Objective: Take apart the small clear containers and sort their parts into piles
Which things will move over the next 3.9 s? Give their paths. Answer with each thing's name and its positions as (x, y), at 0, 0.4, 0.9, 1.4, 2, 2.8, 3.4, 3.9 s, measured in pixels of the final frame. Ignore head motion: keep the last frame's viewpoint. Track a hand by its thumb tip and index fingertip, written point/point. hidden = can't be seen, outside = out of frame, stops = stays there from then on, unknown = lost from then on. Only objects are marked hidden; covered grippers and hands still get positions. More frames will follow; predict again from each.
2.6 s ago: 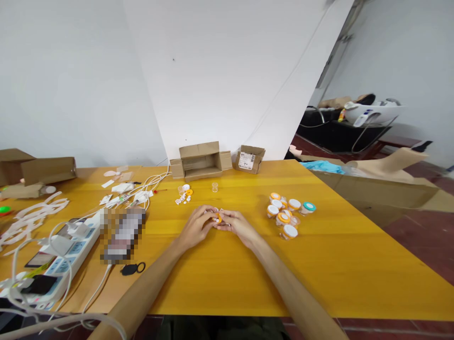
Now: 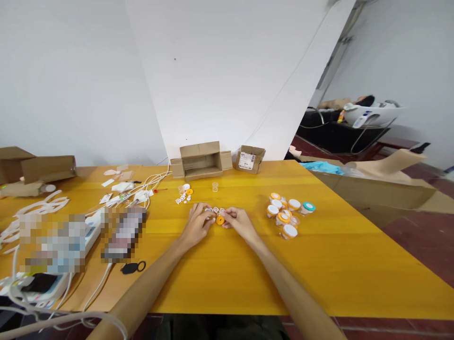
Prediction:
right hand: (216, 213)/(221, 217) (220, 209)/(223, 217) (227, 202)/(224, 211) (225, 202)/(212, 208) (216, 214)/(213, 217) (215, 215)/(216, 220) (216, 213)/(221, 220) (220, 215)/(221, 221)

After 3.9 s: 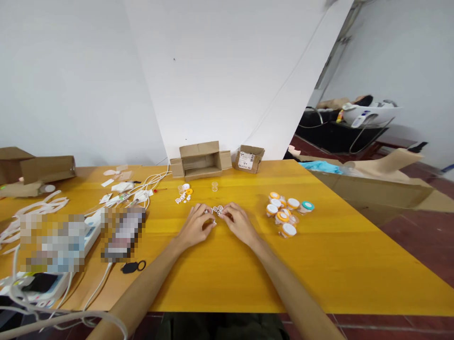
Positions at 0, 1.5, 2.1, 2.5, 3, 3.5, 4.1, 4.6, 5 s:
orange round lid: hidden hidden hidden hidden (224, 215) (221, 208) (219, 200) (220, 196) (222, 193)
white round plastic insert: hidden (208, 210) (209, 209) (209, 209) hidden hidden hidden hidden (210, 190)
small white plastic gear parts: (219, 210) (219, 210) (219, 210) (219, 210) (218, 210) (217, 198) (218, 195) (214, 190) (217, 190)
left hand: (213, 224)/(216, 224) (212, 219)/(211, 221) (209, 215)/(211, 217) (213, 217)/(212, 205) (217, 218)/(215, 203) (219, 200)/(218, 187) (219, 187)/(213, 178) (208, 185)/(207, 181) (230, 213)/(214, 186)
right hand: (220, 214)/(220, 220) (223, 212)/(219, 213) (221, 211)/(215, 209) (208, 228)/(218, 200) (214, 226)/(222, 202) (210, 204)/(217, 185) (207, 211)/(218, 185) (207, 194)/(214, 177) (223, 193)/(227, 182)

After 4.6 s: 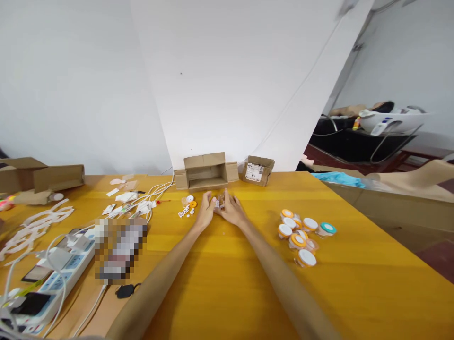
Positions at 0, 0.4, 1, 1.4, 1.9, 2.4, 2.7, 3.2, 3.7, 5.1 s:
small container with orange and white lid: (284, 230) (284, 230) (284, 230) (284, 230) (284, 230) (279, 234) (250, 242) (227, 235) (227, 241) (227, 241)
left hand: (213, 198)/(212, 193) (237, 230)/(220, 199) (222, 247)/(227, 240) (227, 229)/(227, 221) (223, 236)/(224, 227) (222, 226)/(222, 218) (239, 254)/(239, 236) (228, 239)/(225, 233) (225, 232)/(224, 241) (222, 235)/(226, 231)
right hand: (212, 207)/(220, 189) (230, 208)/(234, 195) (260, 267)/(257, 237) (280, 272)/(280, 242) (284, 242)/(279, 226) (281, 237)/(270, 230) (252, 245)/(243, 237) (222, 238)/(227, 237) (220, 246)/(227, 240) (220, 246)/(228, 241)

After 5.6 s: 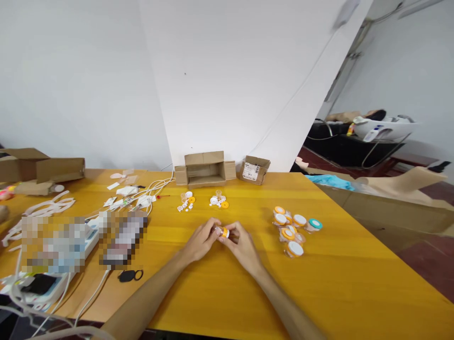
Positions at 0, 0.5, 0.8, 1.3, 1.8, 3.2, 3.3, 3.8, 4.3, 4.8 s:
small container with orange and white lid: (223, 232) (223, 232) (223, 234) (226, 232) (225, 232) (225, 233) (225, 232) (226, 233) (227, 230) (232, 228)
right hand: (217, 236)/(223, 232) (217, 235)/(223, 233) (216, 236)/(223, 233) (219, 234)/(225, 233) (217, 236)/(223, 232) (218, 237)/(220, 230) (218, 237)/(219, 230) (218, 236)/(218, 232) (222, 233)/(220, 223) (227, 231)/(227, 228)

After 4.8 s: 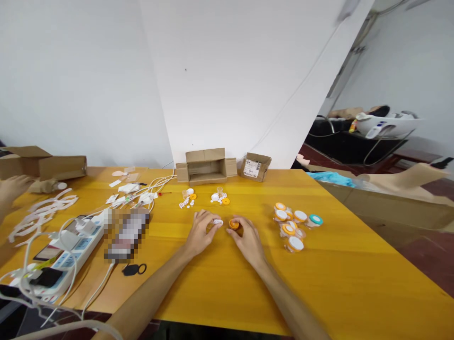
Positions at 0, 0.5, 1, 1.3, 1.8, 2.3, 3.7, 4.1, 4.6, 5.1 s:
small clear plastic cup: (216, 223) (220, 227) (223, 229) (224, 229) (223, 225) hidden hidden hidden hidden hidden
white plastic gear assembly: (219, 222) (223, 228) (228, 229) (230, 230) (229, 230) (227, 230) (225, 226) (225, 227) (225, 226) (218, 232)
left hand: (220, 222)/(221, 223) (229, 232)/(227, 227) (230, 232)/(233, 227) (228, 229)/(233, 229) (219, 226)/(229, 229) (216, 229)/(224, 230) (226, 226)/(232, 224) (228, 228)/(232, 226) (224, 226)/(229, 227) (210, 227)/(222, 228)
right hand: (228, 227)/(228, 224) (227, 225)/(223, 230) (231, 224)/(229, 235) (232, 226)/(229, 237) (231, 228)/(229, 238) (229, 224)/(227, 234) (229, 224)/(226, 233) (229, 224)/(228, 237) (229, 223)/(228, 238) (220, 232)/(220, 240)

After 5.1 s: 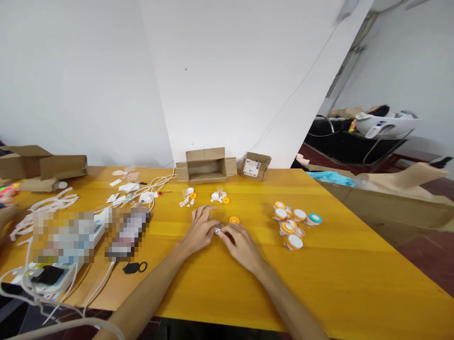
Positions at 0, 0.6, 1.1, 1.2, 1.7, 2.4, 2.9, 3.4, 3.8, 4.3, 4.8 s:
small container with orange and white lid: (234, 221) (234, 221) (234, 222) (234, 222) (225, 225) (226, 225) (230, 223) (234, 222) stops
left hand: (210, 226)/(222, 227) (214, 224)/(223, 223) (214, 226)/(224, 220) (215, 226)/(224, 219) (225, 231)/(227, 224) (226, 229)/(226, 224) (224, 230)/(224, 223) (221, 232)/(226, 225) (220, 231)/(226, 225) (223, 233)/(228, 225) (225, 234)/(233, 226)
right hand: (220, 230)/(220, 238) (222, 230)/(221, 234) (235, 226)/(228, 218) (233, 225)/(227, 220) (221, 229)/(222, 223) (223, 229)/(223, 221) (232, 220)/(226, 216) (227, 223)/(231, 220) (230, 225)/(229, 219) (233, 221)/(230, 221) (227, 225)/(226, 232)

